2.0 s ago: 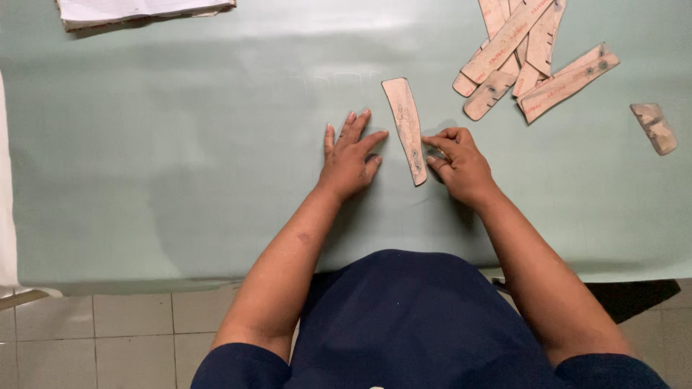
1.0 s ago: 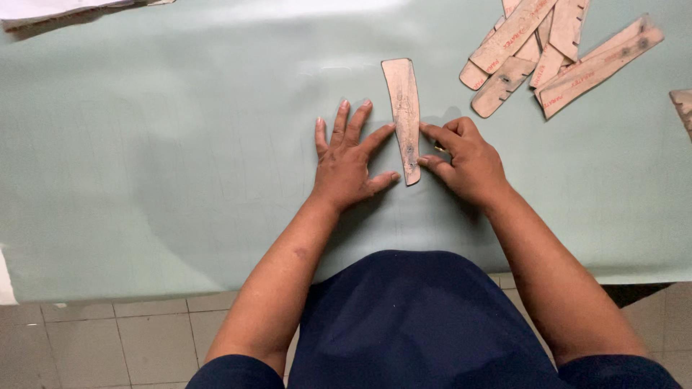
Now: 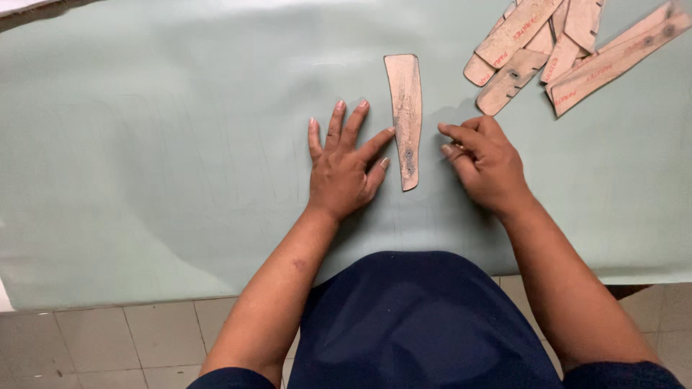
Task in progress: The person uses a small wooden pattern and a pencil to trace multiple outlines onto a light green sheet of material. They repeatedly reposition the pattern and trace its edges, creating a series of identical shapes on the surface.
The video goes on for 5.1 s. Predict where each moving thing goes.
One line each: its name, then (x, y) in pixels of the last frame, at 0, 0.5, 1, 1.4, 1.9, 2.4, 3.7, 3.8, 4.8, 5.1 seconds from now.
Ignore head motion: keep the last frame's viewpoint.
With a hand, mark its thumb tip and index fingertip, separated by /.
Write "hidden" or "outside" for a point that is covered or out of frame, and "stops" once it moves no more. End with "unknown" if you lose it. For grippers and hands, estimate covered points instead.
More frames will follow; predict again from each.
tapered wooden pattern: (407, 121) (406, 120) (405, 119) (406, 119) (406, 119) (406, 119) (407, 109) stops
small thin pencil: (456, 146) (441, 149) (439, 145) (438, 145) (437, 145) (437, 144) (408, 114) (398, 125) (392, 39) (422, 40)
left hand: (386, 162)/(391, 134) (382, 159)/(394, 131) (401, 178)/(384, 128) (405, 177)/(393, 130) (404, 174)/(392, 128) (401, 174)/(391, 126) (418, 162)/(403, 121) (416, 164)/(402, 123) (414, 154)/(411, 151) (409, 151)/(412, 141)
right hand: (447, 150)/(444, 127) (416, 165)/(425, 123) (417, 165)/(425, 120) (417, 165)/(425, 120) (416, 164)/(424, 121) (417, 163)/(425, 119) (411, 112)/(412, 105) (399, 124)/(401, 120) (392, 40)/(394, 39) (423, 38)/(425, 34)

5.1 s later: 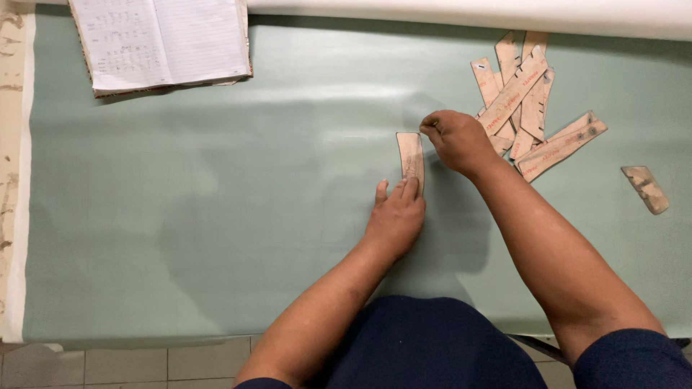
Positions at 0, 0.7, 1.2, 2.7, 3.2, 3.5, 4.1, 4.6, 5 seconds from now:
tapered wooden pattern: (412, 176) (413, 179) (413, 182) (413, 182) (411, 177) (398, 165) (433, 196) (445, 176) (441, 179)
small thin pencil: (423, 130) (429, 218) (416, 233) (424, 217) hidden hidden hidden (466, 196) (466, 199)
pile of wooden patterns: (514, 99) (514, 99) (514, 99) (514, 99) (520, 106) (553, 86) (554, 101) stops
left hand: (413, 208)/(416, 201) (406, 211)/(412, 198) (407, 219)/(413, 199) (406, 194)/(408, 194) (425, 224)/(414, 180) (393, 210)/(377, 184) (408, 190)/(410, 165) (405, 202)/(409, 183) (412, 204)/(425, 187)
right hand: (423, 128)/(425, 126) (432, 221)/(432, 216) (421, 240)/(419, 236) (426, 221)/(427, 217) (459, 173)/(455, 155) (492, 144)/(490, 124) (450, 205)/(445, 205) (448, 198)/(461, 193) (451, 208)/(453, 179)

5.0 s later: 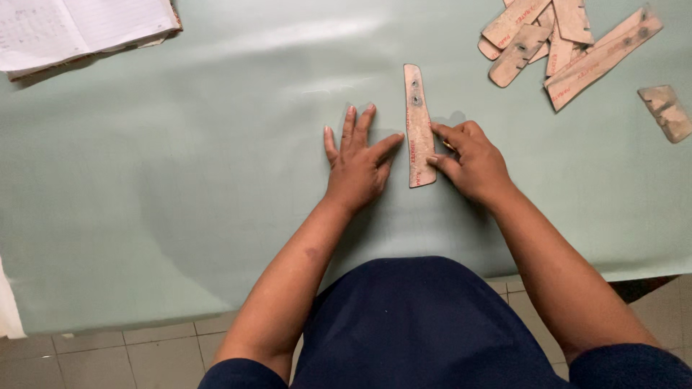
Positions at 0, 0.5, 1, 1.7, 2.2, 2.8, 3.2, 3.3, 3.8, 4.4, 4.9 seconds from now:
small thin pencil: (449, 147) (446, 156) (448, 157) (448, 157) (448, 158) (448, 154) (429, 113) (421, 119) (413, 135) (412, 60) (437, 120)
left hand: (388, 160)/(401, 139) (387, 166)/(407, 151) (410, 182)/(408, 146) (410, 182)/(408, 146) (409, 182)/(408, 147) (414, 187)/(415, 164) (431, 182)/(415, 156) (432, 179)/(418, 153) (413, 178)/(415, 166) (412, 166)/(418, 154) (414, 184)/(418, 140)
right hand: (432, 160)/(433, 126) (431, 172)/(430, 136) (431, 172)/(430, 135) (438, 174)/(430, 135) (437, 174)/(431, 137) (439, 172)/(433, 135) (431, 120)/(436, 118) (423, 125)/(430, 121) (412, 134)/(415, 130) (411, 62)/(412, 58) (439, 120)/(441, 114)

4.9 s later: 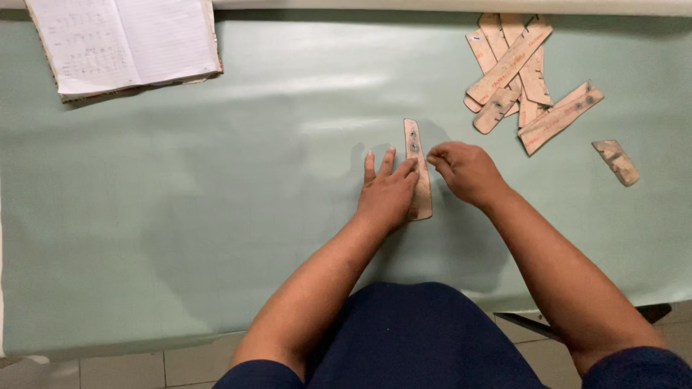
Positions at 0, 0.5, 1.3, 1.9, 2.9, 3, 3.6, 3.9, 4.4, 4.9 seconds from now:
small thin pencil: (429, 159) (439, 218) (415, 186) (435, 139) (423, 143) (422, 143) hidden hidden hidden hidden
left hand: (409, 213)/(413, 176) (402, 203)/(411, 178) (405, 176)/(409, 181) (411, 193)/(412, 171) (413, 191)/(412, 170) (412, 193)/(411, 171) (407, 183)/(415, 167) (403, 198)/(407, 177) (383, 226)/(385, 203) (379, 241)/(385, 230)
right hand: (431, 158)/(433, 155) (441, 220)/(442, 216) (415, 191)/(416, 185) (432, 141)/(433, 141) (429, 138)/(428, 140) (429, 140)/(427, 139) (414, 206)/(429, 174) (415, 203)/(433, 170) (414, 208)/(436, 171) (424, 205)/(447, 181)

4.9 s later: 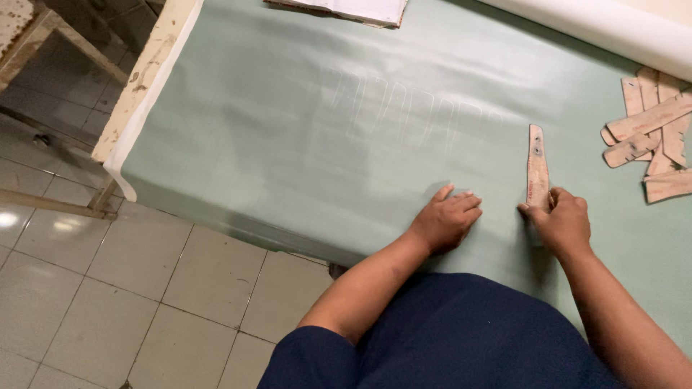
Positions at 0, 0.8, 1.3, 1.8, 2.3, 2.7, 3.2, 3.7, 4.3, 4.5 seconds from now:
tapered wooden pattern: (537, 173) (555, 192) (609, 226) (569, 189) (569, 189) (569, 189) (569, 189) (568, 177) (558, 180) (560, 179)
pile of wooden patterns: (652, 119) (652, 119) (652, 119) (652, 119) (640, 124) (654, 136) (674, 163) stops
long wide wooden pattern: (669, 186) (669, 186) (669, 186) (669, 186) (689, 203) outside outside stops
left hand: (470, 218)/(478, 211) (477, 203)/(481, 179) (523, 218)/(528, 198) (520, 218)/(526, 197) (522, 217)/(528, 197) (521, 219)/(527, 198) (522, 219)/(528, 198) (518, 206)/(520, 195) (526, 191)/(545, 185) (525, 189)/(546, 184)
right hand: (520, 207)/(549, 195) (558, 208)/(556, 213) (661, 231)/(648, 224) (604, 180)/(619, 170) (600, 163)/(617, 140) (645, 171)/(635, 154) (578, 231)/(589, 200) (569, 218)/(582, 183) (556, 221)/(570, 188) (557, 220)/(570, 187)

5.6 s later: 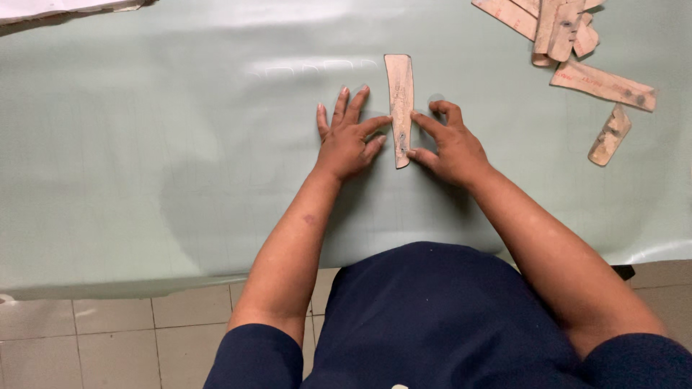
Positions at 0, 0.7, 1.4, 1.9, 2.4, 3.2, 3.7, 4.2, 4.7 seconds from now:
small thin pencil: hidden (415, 91) (387, 85) (391, 42) (416, 75) (403, 164) (399, 145) (410, 131) (407, 144)
left hand: (383, 141)/(391, 121) (409, 156)/(392, 119) (407, 159)/(395, 129) (401, 142)/(399, 124) (394, 140)/(400, 117) (394, 155)/(399, 108) (386, 123)/(399, 117) (393, 129)/(397, 118) (392, 126)/(396, 117)
right hand: (412, 156)/(415, 114) (420, 97)/(419, 95) (388, 87)/(391, 87) (392, 44)/(393, 44) (416, 78)/(419, 77) (405, 167)/(405, 165) (398, 151)/(399, 148) (412, 130)/(413, 127) (410, 148)/(409, 144)

